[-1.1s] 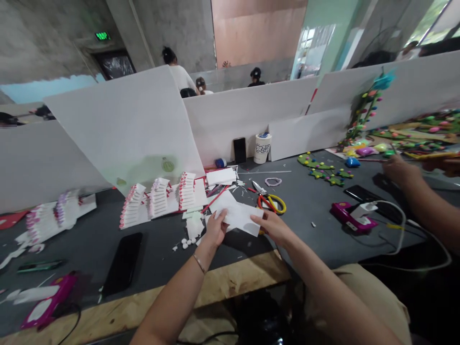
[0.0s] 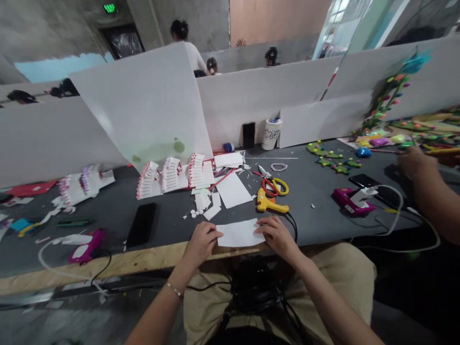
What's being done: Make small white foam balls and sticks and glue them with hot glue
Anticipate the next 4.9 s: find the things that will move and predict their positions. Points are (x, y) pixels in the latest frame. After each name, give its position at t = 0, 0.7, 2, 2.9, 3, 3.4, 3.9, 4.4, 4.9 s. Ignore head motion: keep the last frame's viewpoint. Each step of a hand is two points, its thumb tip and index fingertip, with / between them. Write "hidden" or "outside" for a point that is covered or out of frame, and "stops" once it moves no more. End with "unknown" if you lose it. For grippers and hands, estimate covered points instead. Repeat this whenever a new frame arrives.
white paper strip: (240, 234) (238, 231) (237, 231) (236, 230) (235, 230) (235, 230) (247, 226) (253, 217) (254, 206)
left hand: (214, 236)/(223, 237) (219, 240)/(218, 244) (218, 236)/(216, 243) (216, 235)/(219, 227) (216, 234)/(219, 227) (214, 234)/(217, 229) (244, 220)/(242, 226) (249, 211)/(247, 217) (252, 200)/(249, 209)
right hand: (265, 231)/(256, 234) (259, 230)/(260, 235) (256, 226)/(263, 233) (255, 224)/(258, 225) (254, 224)/(257, 226) (255, 226)/(256, 230) (258, 221)/(261, 224) (258, 206)/(261, 212) (258, 203)/(258, 211)

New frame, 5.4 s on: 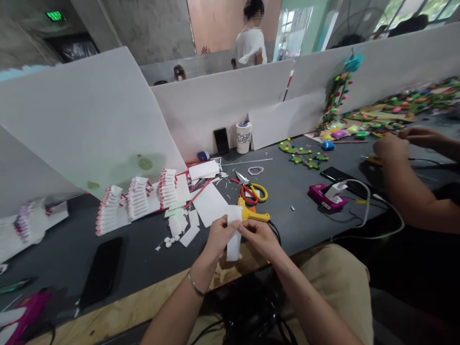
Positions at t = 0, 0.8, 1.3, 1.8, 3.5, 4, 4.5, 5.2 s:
white paper strip: (234, 233) (236, 235) (247, 241) (221, 235) (236, 222) (239, 225) (244, 220) (246, 221)
scissors with red and yellow handles: (249, 188) (249, 188) (249, 188) (249, 188) hidden hidden (287, 275) (289, 279)
left hand: (242, 222)/(239, 224) (245, 223)/(244, 223) (252, 248)/(249, 253) (228, 236)/(227, 239) (239, 219)/(239, 221) (243, 221)/(244, 224) (253, 225)/(254, 229) (255, 226)/(256, 231)
right hand: (237, 227)/(239, 235) (249, 230)/(247, 230) (251, 221)/(256, 231) (265, 214)/(262, 215) unknown

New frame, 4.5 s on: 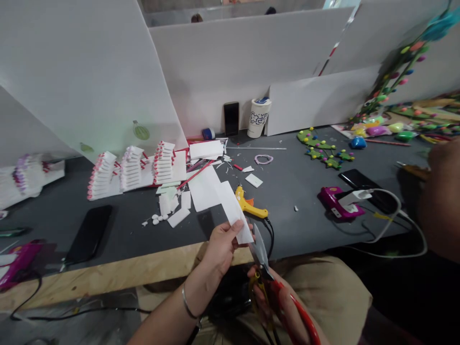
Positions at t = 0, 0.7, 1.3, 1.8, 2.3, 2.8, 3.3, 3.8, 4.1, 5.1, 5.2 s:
white paper strip: (235, 213) (237, 214) (243, 219) (243, 219) (244, 220) (245, 222) (245, 222) (245, 222) (248, 223) (251, 226) (251, 226)
left hand: (245, 220)/(244, 224) (246, 223)/(247, 226) (254, 229)/(254, 232) (255, 231)/(254, 235) (256, 233)/(253, 237) (257, 236)/(255, 240) (256, 234)/(255, 233) (255, 233)/(254, 234) (258, 236)/(256, 236) (255, 231)/(257, 227) (252, 225)/(257, 224)
right hand: (282, 290)/(254, 277) (282, 292)/(252, 285) (287, 290)/(254, 278) (292, 295)/(255, 283) (289, 290)/(254, 282) (293, 295)/(254, 282) (289, 291)/(254, 280) (288, 293)/(253, 279) (289, 289)/(253, 279) stops

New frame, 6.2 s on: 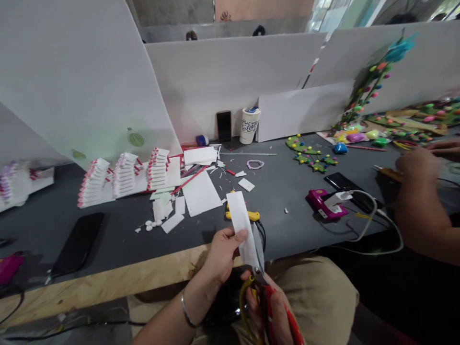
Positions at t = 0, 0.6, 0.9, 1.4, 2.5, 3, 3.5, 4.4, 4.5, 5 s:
white paper strip: (241, 228) (241, 229) (242, 230) (245, 233) (247, 240) (245, 238) (246, 238) (245, 240) stops
left hand: (248, 232)/(247, 232) (248, 233)/(247, 235) (250, 234)/(249, 238) (253, 237)/(251, 239) (257, 245)/(257, 246) (251, 238)/(252, 228) (249, 222)/(249, 225) (249, 224)/(251, 227) (249, 224)/(251, 226) (251, 227)/(251, 230)
right hand: (276, 290)/(244, 276) (275, 291)/(243, 279) (275, 290)/(246, 278) (278, 291)/(245, 277) (282, 295)/(260, 270) (282, 293)/(260, 272) (284, 295)/(259, 269) (280, 292)/(258, 273) (266, 282)/(257, 272) (265, 282)/(255, 269)

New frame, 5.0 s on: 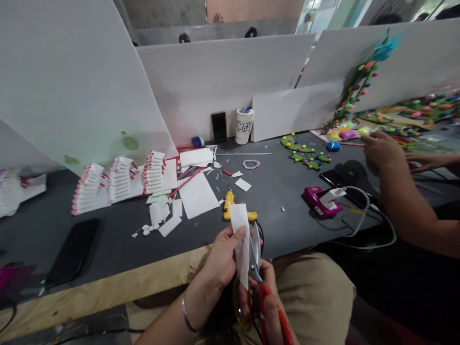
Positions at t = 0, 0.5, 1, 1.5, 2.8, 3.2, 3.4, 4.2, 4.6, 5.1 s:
white paper strip: (241, 244) (242, 246) (243, 248) (243, 249) (243, 257) (242, 259) (242, 261) (234, 250) (216, 213) (219, 207)
scissors with red and yellow handles: (258, 282) (259, 282) (260, 282) (261, 280) (263, 280) (263, 280) (264, 279) (278, 259) (266, 190) (269, 191)
left hand: (247, 228)/(248, 231) (248, 229)/(249, 233) (250, 232)/(250, 235) (250, 233)/(250, 236) (250, 230)/(251, 233) (251, 231)/(251, 235) (251, 234)/(251, 238) (237, 224)/(239, 227) (209, 201)/(217, 201) (211, 193)/(221, 193)
right hand: (264, 282)/(253, 270) (273, 296)/(256, 277) (259, 282)/(255, 271) (258, 281)/(258, 268) (278, 292)/(258, 267) (279, 292)/(258, 267) (279, 289)/(258, 266) (271, 256)/(275, 243) (265, 196)/(271, 188) (221, 195)/(224, 200)

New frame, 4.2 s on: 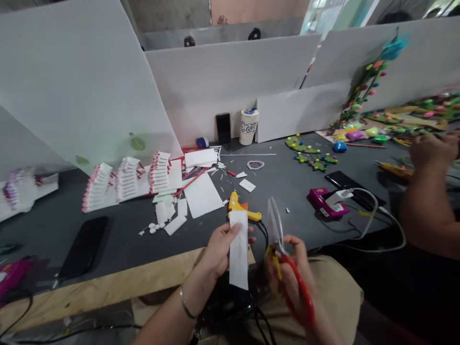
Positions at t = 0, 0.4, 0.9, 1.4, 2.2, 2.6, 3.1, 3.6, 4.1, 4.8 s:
white paper strip: (239, 249) (221, 213) (224, 207) (212, 211) (210, 220) (209, 243) stops
scissors with red and yellow handles: (282, 259) (270, 191) stops
left hand: (242, 224)/(244, 227) (214, 200)/(222, 200) (216, 193)/(226, 193) (205, 195)/(214, 193) (209, 218)/(211, 221) (188, 251)/(195, 247) (188, 251)/(189, 254) (186, 247)/(185, 253) stops
right hand: (275, 255)/(280, 243) (270, 197)/(275, 188) (225, 195)/(228, 200) (230, 177)/(232, 184) (223, 204)/(225, 208) (230, 238)/(225, 242) (231, 242)/(228, 244) (230, 235)/(232, 239) stops

